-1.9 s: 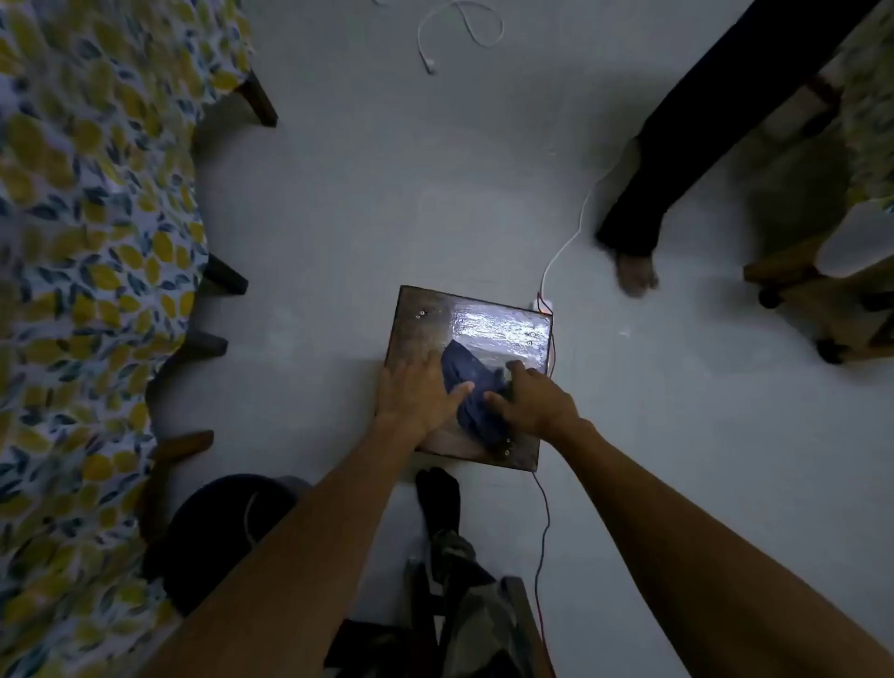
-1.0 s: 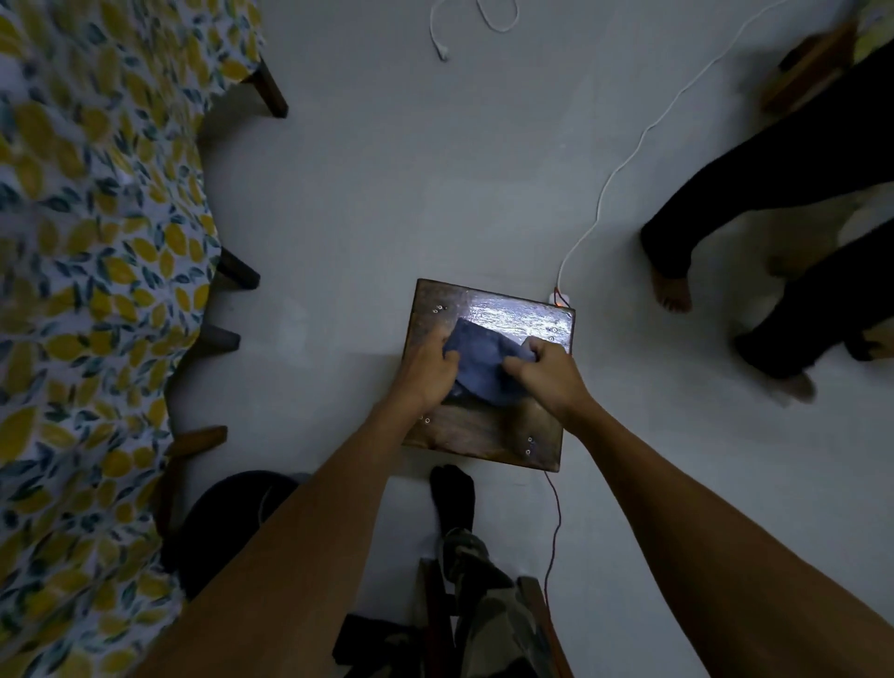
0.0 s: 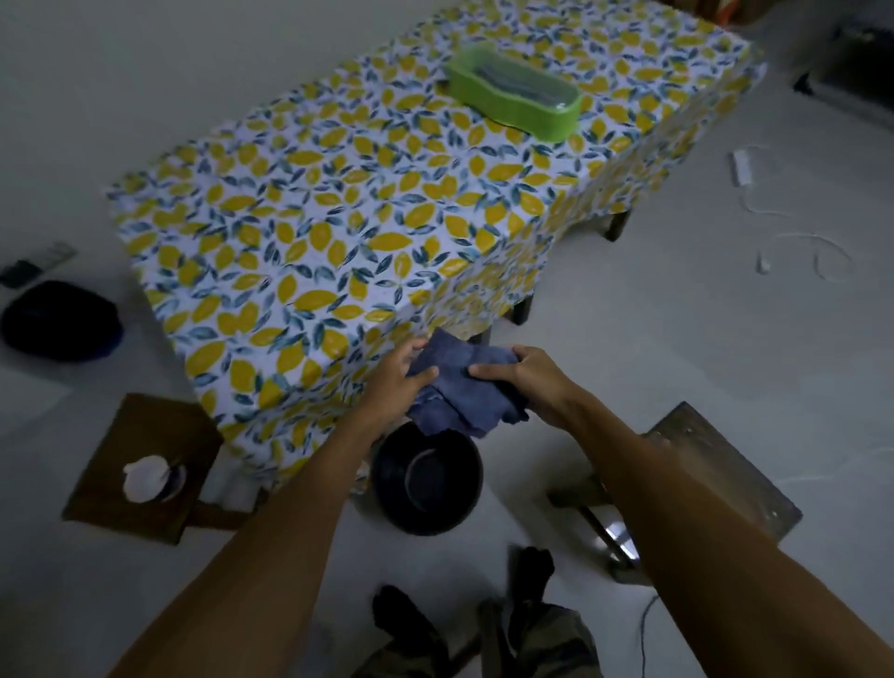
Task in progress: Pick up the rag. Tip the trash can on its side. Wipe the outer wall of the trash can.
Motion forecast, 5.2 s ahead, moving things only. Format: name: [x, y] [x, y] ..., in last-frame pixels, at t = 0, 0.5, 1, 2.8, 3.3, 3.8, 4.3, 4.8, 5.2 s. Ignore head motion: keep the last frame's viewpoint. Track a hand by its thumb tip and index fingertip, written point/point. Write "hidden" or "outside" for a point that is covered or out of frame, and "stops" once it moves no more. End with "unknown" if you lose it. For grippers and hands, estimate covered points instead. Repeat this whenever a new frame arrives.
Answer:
blue rag: [458, 387] [447, 444] [467, 459] [511, 461] [504, 463] [499, 464] [473, 450] [459, 465] [459, 466]
black plastic trash can: [426, 479] [426, 479] [426, 479] [463, 477] [453, 478] [445, 479] [442, 476] stops
left hand: [438, 368]/[431, 346] [426, 442]/[424, 421] [453, 456]/[450, 439] [432, 472]/[431, 435] unknown
right hand: [469, 374]/[477, 371] [451, 432]/[452, 434] [468, 445]/[465, 445] [513, 451]/[513, 451] [504, 452]/[505, 452] [499, 455]/[501, 456] [478, 463]/[477, 459] [444, 482]/[446, 467] [441, 486]/[446, 463]

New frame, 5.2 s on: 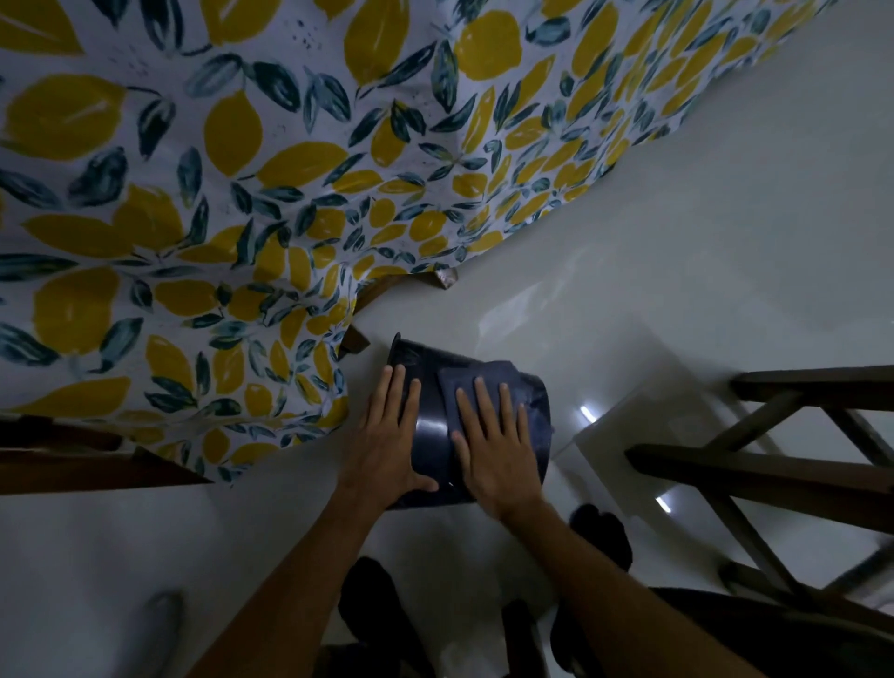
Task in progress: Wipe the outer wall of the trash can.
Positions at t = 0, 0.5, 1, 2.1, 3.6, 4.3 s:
blue rag: [492, 405] [517, 381] [513, 385] [522, 382] [472, 398] [491, 391]
black plastic trash can: [450, 422] [458, 428] [456, 422] [460, 414] [458, 454] [457, 452]
left hand: [442, 490]/[411, 382] [444, 493]/[411, 383] [444, 488]/[413, 379] [451, 506]/[418, 414] [459, 519]/[410, 411] [464, 512]/[417, 403]
right hand: [457, 440]/[467, 397] [483, 366]/[494, 358] [486, 387]/[496, 369] [503, 392]/[519, 372] [439, 422]/[438, 391] [470, 397]/[475, 390]

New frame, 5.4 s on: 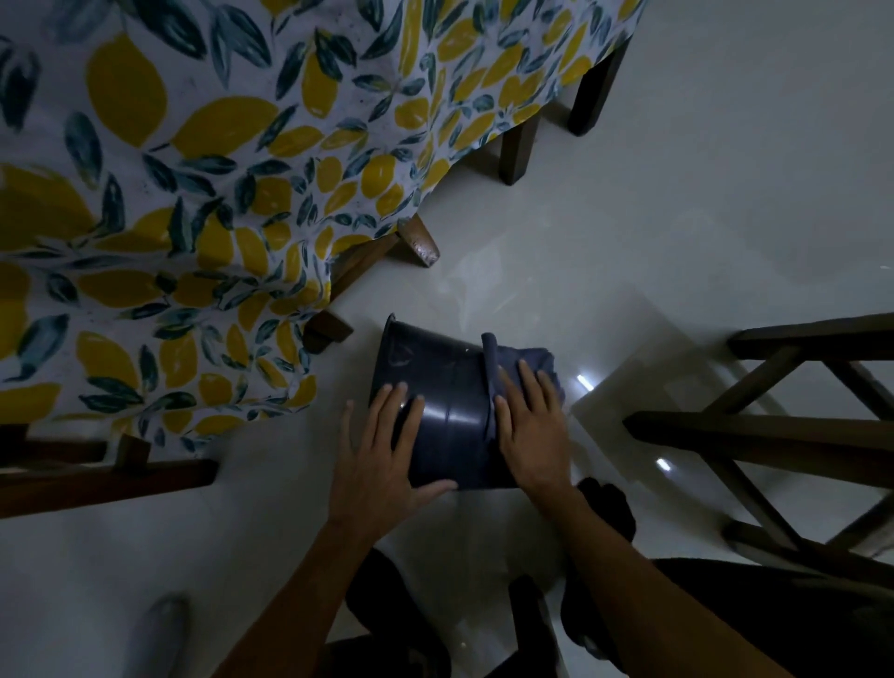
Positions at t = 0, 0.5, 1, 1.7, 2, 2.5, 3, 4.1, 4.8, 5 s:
blue rag: [518, 375] [457, 388] [448, 372] [451, 371] [511, 390] [525, 346] [517, 387] [533, 363] [487, 366] [524, 372]
black plastic trash can: [451, 410] [444, 439] [447, 444] [454, 450] [461, 446] [446, 388] [449, 414] stops
left hand: [453, 480]/[413, 393] [457, 480]/[408, 385] [459, 493]/[407, 396] [461, 502]/[415, 399] [461, 495]/[417, 393] [433, 495]/[407, 412] [457, 460]/[398, 359] [456, 485]/[391, 376] [453, 498]/[394, 388] [452, 500]/[395, 392]
right hand: [502, 401]/[506, 377] [439, 427]/[435, 392] [436, 400]/[431, 381] [450, 387]/[444, 373] [523, 379]/[510, 377] [521, 364]/[522, 345] [475, 430]/[472, 403] [515, 366]/[520, 355] [457, 393]/[471, 358] [506, 390]/[518, 367]

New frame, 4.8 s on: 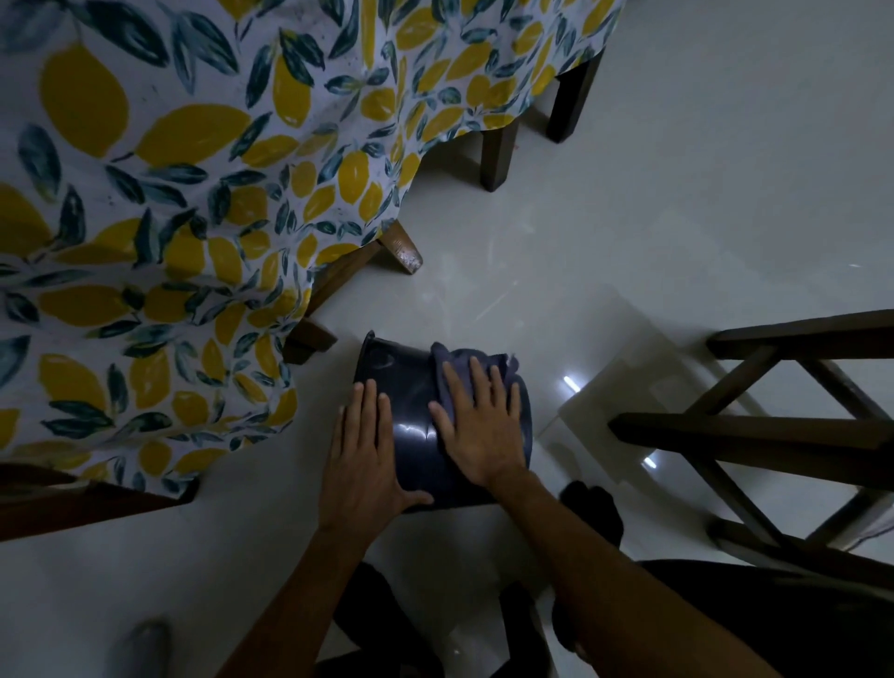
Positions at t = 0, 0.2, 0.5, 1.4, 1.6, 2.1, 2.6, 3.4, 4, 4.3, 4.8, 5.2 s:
blue rag: [472, 375] [508, 379] [505, 380] [491, 408] [483, 417] [497, 375] [470, 366] [512, 374] [460, 363] [503, 363] [523, 372] [509, 394]
black plastic trash can: [430, 426] [436, 425] [437, 423] [421, 425] [418, 427] [423, 429] [422, 436] [428, 436] [425, 438] [425, 425] [429, 392] [431, 404]
left hand: [440, 509]/[378, 399] [440, 512]/[379, 403] [455, 489]/[388, 399] [428, 490]/[364, 382] [426, 488]/[367, 377] [429, 499]/[367, 390] [432, 504]/[370, 395] [437, 512]/[375, 401] [437, 512]/[374, 405] [435, 501]/[373, 396] [435, 529]/[379, 445] [431, 461]/[375, 352]
right hand: [442, 402]/[456, 366] [492, 398]/[502, 374] [495, 404]/[503, 378] [487, 463]/[491, 425] [463, 471]/[462, 436] [483, 395]/[494, 375] [464, 375]/[461, 368] [490, 404]/[496, 384] [459, 373]/[452, 366] [505, 369]/[495, 362] [520, 399]/[530, 377] [470, 444]/[475, 408]

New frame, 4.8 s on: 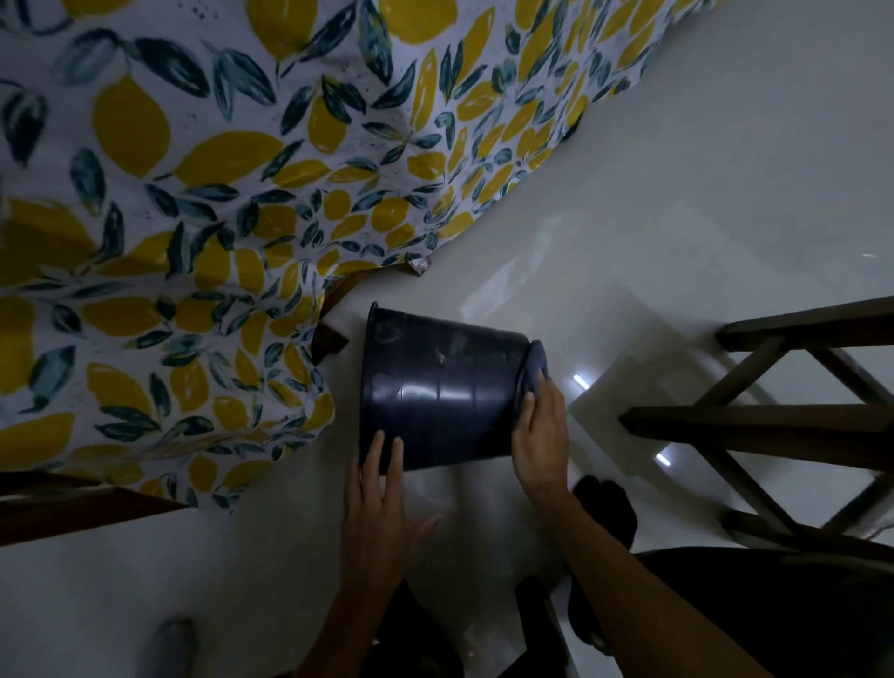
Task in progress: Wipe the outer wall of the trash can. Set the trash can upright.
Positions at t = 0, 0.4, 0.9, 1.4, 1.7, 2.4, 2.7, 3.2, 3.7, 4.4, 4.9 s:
blue rag: [532, 368] [519, 389] [511, 350] [531, 363] [527, 402] [526, 411] [524, 393] [532, 373] [532, 374] [481, 443] [536, 419]
black plastic trash can: [440, 389] [443, 401] [435, 401] [439, 403] [441, 404] [428, 394] [389, 375] [396, 388] [423, 420] stops
left hand: [450, 522]/[393, 441] [444, 456]/[387, 351] [444, 468]/[382, 363] [445, 463]/[381, 359] [447, 455]/[382, 355] [426, 415]/[393, 390] [436, 467]/[431, 432] [422, 529]/[434, 486] [458, 490]/[429, 432] [420, 362]/[461, 373] [473, 336]/[507, 335]
right hand: [530, 393]/[539, 372] [482, 438]/[485, 403] [495, 367]/[505, 343] [516, 394]/[533, 369] [534, 397]/[526, 397] [547, 396]/[536, 409] [560, 388]/[545, 403] [566, 361]/[550, 372] [532, 323]/[547, 347] [526, 421]/[521, 376] [626, 403]/[568, 321]

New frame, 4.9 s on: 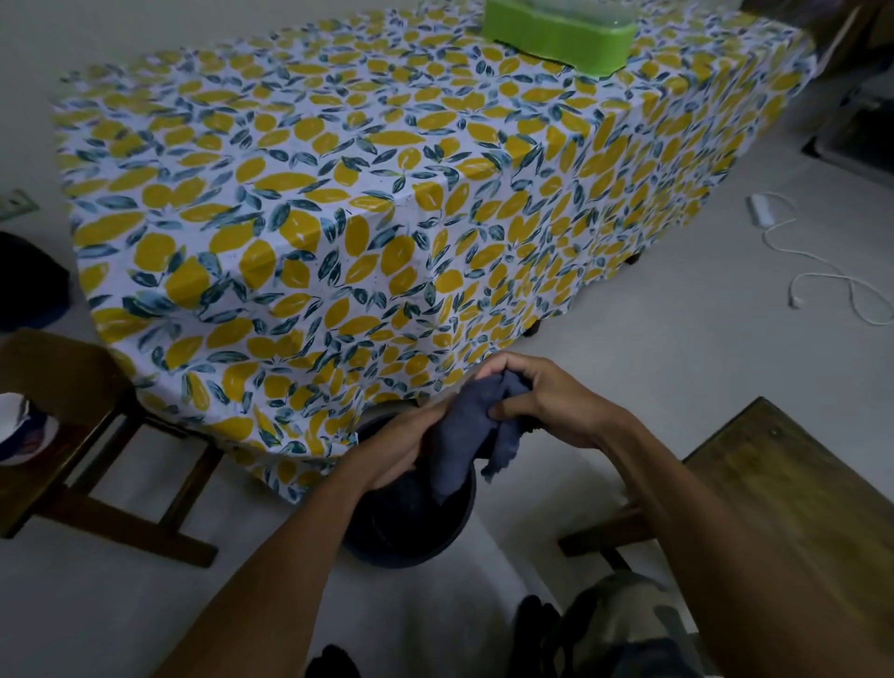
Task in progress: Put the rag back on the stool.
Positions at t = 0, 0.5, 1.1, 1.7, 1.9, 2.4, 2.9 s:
blue rag: [471, 431] [482, 362] [582, 383] [721, 444] [781, 506] [803, 556] [771, 551]
left hand: [452, 398]/[466, 407] [499, 302]/[515, 306] [589, 325]/[552, 346] [685, 416]/[701, 391] [725, 448]/[736, 439] [780, 469]/[779, 468] [765, 472]/[764, 469]
right hand: [496, 415]/[480, 387] [522, 374]/[490, 386] [627, 403]/[630, 406] [783, 494]/[782, 480] [863, 540]/[862, 545] [884, 583]/[877, 580] [859, 565]/[874, 575]

